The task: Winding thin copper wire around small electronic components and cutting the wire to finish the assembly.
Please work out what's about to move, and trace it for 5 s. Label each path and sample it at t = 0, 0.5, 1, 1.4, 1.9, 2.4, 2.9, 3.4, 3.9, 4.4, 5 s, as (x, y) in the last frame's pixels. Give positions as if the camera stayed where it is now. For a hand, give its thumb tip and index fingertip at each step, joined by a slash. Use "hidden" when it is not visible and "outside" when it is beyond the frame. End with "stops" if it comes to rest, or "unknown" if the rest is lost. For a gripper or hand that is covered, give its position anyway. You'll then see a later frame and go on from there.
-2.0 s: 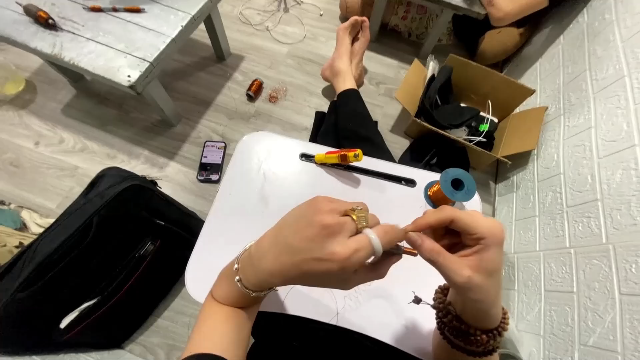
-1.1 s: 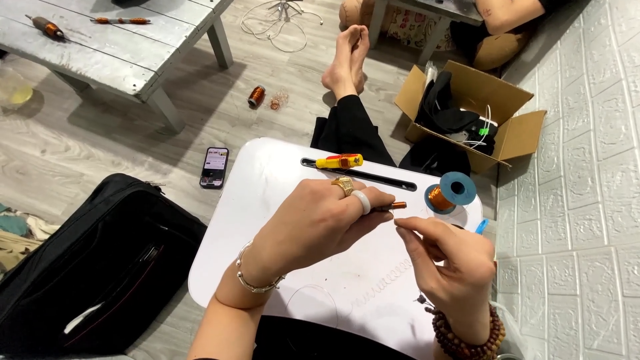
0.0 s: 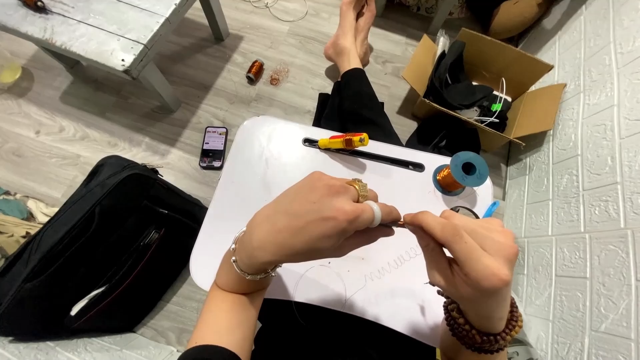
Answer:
small metal rod with copper coil: (398, 223) (398, 231) (402, 219) (407, 232) (415, 249) (411, 250) (403, 244) (418, 249) (385, 234) (391, 224) (401, 214)
thin curly strand of copper wire: (378, 273) (376, 270) (375, 272) (376, 268) (371, 280) (375, 279) (372, 286) (369, 286) (367, 285) (372, 282) (377, 283)
left hand: (391, 229)/(388, 220) (392, 235)/(382, 229) (392, 231)/(385, 223) (404, 240)/(373, 241) (408, 250)/(396, 242) (403, 251)/(406, 243) (405, 249)/(392, 234) (395, 255)/(412, 247) (391, 248)/(399, 238) (384, 239)/(395, 220) (391, 232)/(400, 209)
right hand: (409, 218)/(411, 221) (404, 228)/(410, 230) (400, 229)/(406, 235) (408, 221)/(413, 229) (416, 239)/(424, 234) (419, 237)/(424, 236) (413, 240)/(417, 229) (408, 242)/(414, 231) (412, 234)/(419, 226) (404, 225)/(411, 220) (415, 221)/(419, 219)

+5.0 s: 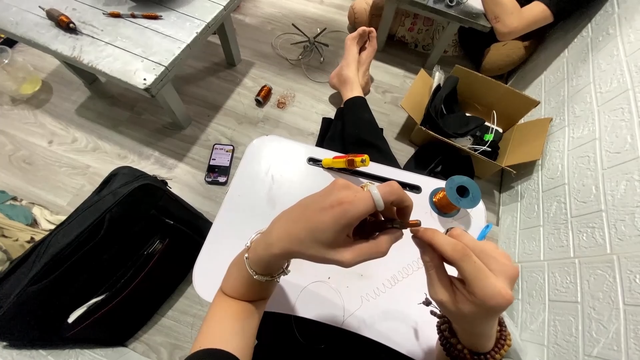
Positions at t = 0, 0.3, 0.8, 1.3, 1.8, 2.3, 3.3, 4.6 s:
small metal rod with copper coil: (402, 224) (406, 219) (399, 236) (407, 242) (404, 223) (395, 203) (356, 162) (415, 204)
thin curly strand of copper wire: (378, 290) (379, 291) (381, 283) (377, 287) (376, 299) (375, 283) (371, 251) (388, 292)
left hand: (393, 241)/(402, 220) (399, 234)/(403, 212) (393, 241)/(388, 232) (395, 245)/(385, 241) (398, 233)/(399, 220) (394, 216)/(393, 205) (367, 172)/(365, 158) (411, 218)/(426, 207)
right hand: (415, 233)/(419, 231) (417, 230)/(419, 229) (416, 231)/(419, 234) (413, 242)/(420, 236) (416, 242)/(419, 239) (402, 233)/(399, 226) (407, 234)/(398, 182) (416, 240)/(406, 234)

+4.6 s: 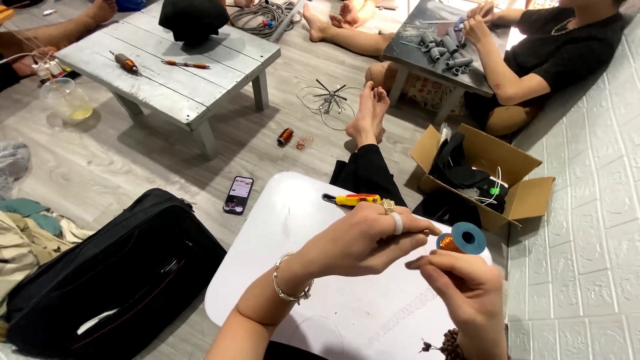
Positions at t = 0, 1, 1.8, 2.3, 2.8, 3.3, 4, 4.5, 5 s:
small metal rod with copper coil: (424, 233) (427, 235) (420, 264) (425, 236) (429, 228) (420, 237) (418, 206) (421, 215) (427, 232)
thin curly strand of copper wire: (395, 320) hidden (364, 321) (380, 305) (387, 300) (393, 288) (396, 302) (400, 313) (410, 324)
left hand: (421, 245)/(435, 237) (419, 247)/(433, 229) (407, 276)/(436, 239) (417, 251)/(428, 221) (426, 244)/(433, 215) (421, 254)/(409, 256) (406, 208)/(401, 238) (411, 224)/(398, 231) (414, 235)/(421, 223)
right hand: (424, 271)/(414, 264) (434, 244)/(433, 230) (430, 260)/(433, 255) (434, 245)/(429, 236) (433, 234)/(433, 227) (433, 233)/(427, 232) (437, 235)/(418, 226) (418, 256)/(412, 248) (430, 261)/(426, 258)

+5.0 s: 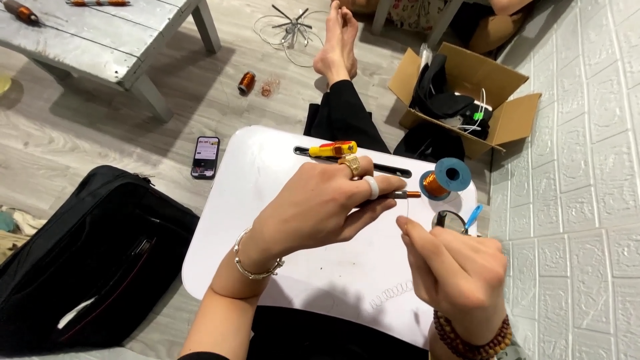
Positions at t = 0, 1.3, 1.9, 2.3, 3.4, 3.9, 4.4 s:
small metal rod with copper coil: (403, 195) (403, 228) (398, 217) (394, 201) (402, 220) (403, 233) (410, 254)
thin curly strand of copper wire: (391, 293) (378, 249) (365, 251) (374, 252) (379, 251) (379, 258) (394, 262)
left hand: (389, 199)/(397, 186) (385, 228)/(397, 223) (380, 225)/(398, 210) (379, 211)/(395, 199) (384, 220)/(397, 213) (386, 233)/(392, 228) (391, 252)/(402, 246)
right hand: (409, 225)/(404, 222) (419, 220)/(422, 212) (403, 232)/(399, 224) (404, 227)/(400, 221) (414, 224)/(418, 223) (411, 236)/(417, 235) (419, 238)/(423, 227)

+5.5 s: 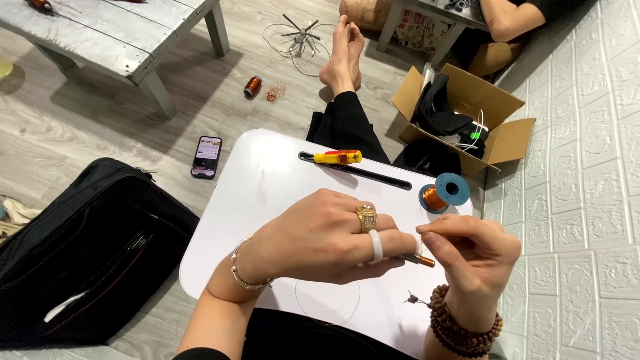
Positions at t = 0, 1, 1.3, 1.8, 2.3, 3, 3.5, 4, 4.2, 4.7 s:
small metal rod with copper coil: (420, 260) (416, 264) (419, 260) (420, 230) (417, 217) (412, 240) (420, 248) stops
thin curly strand of copper wire: (417, 245) (351, 313) (351, 310) (388, 252) (385, 267) (394, 271) (401, 269) (415, 264) stops
left hand: (396, 256)/(408, 248) (394, 261)/(416, 251) (396, 256)/(427, 249) (394, 234)/(422, 225) (395, 217)/(413, 211) (400, 238)/(403, 230) (399, 241)/(396, 239) (401, 252)/(411, 246) (403, 254)/(414, 245) (397, 250)/(414, 239)
right hand: (426, 241)/(428, 229) (416, 247)/(414, 232) (408, 246)/(411, 234) (405, 239)/(414, 242) (416, 235)/(418, 233) (418, 233)/(426, 236) (422, 247)/(432, 240) (427, 252)/(433, 245) (426, 253)/(434, 247) (427, 249)/(435, 241)

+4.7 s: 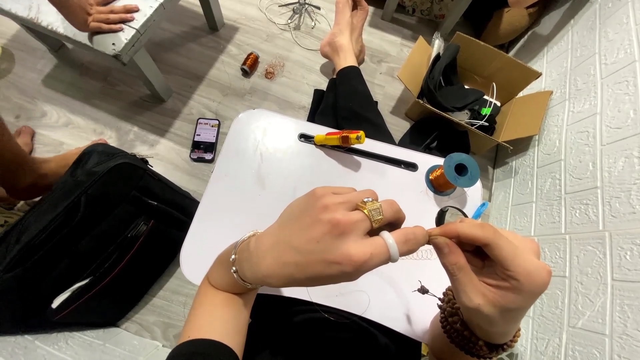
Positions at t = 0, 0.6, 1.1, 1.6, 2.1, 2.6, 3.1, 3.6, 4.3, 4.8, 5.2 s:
small metal rod with copper coil: (425, 242) (422, 238) (416, 212) (422, 231) (428, 258) (421, 284) (425, 276) (426, 268) (431, 265) (432, 257) (434, 266)
thin curly strand of copper wire: (417, 255) (409, 256) (392, 257) (386, 257) (399, 233) (406, 254) (405, 249) (323, 304) (313, 296) hidden hidden
left hand: (399, 242)/(416, 231) (402, 236)/(413, 224) (391, 212)/(404, 204) (395, 234)/(416, 222) (403, 253)/(427, 242) (403, 277)/(411, 286) (400, 271)/(412, 265) (398, 260)/(418, 257) (402, 261)/(421, 253) (400, 257)/(425, 250) (401, 267)/(423, 263)
right hand: (431, 240)/(439, 231) (429, 237)/(439, 236) (420, 233)/(428, 231) (415, 251)/(412, 231) (418, 258)/(422, 241) (423, 285)/(414, 266) (412, 271)/(416, 256) (417, 263)/(422, 250) (413, 261)/(421, 250) (415, 248)/(423, 238) (429, 252)/(433, 240)

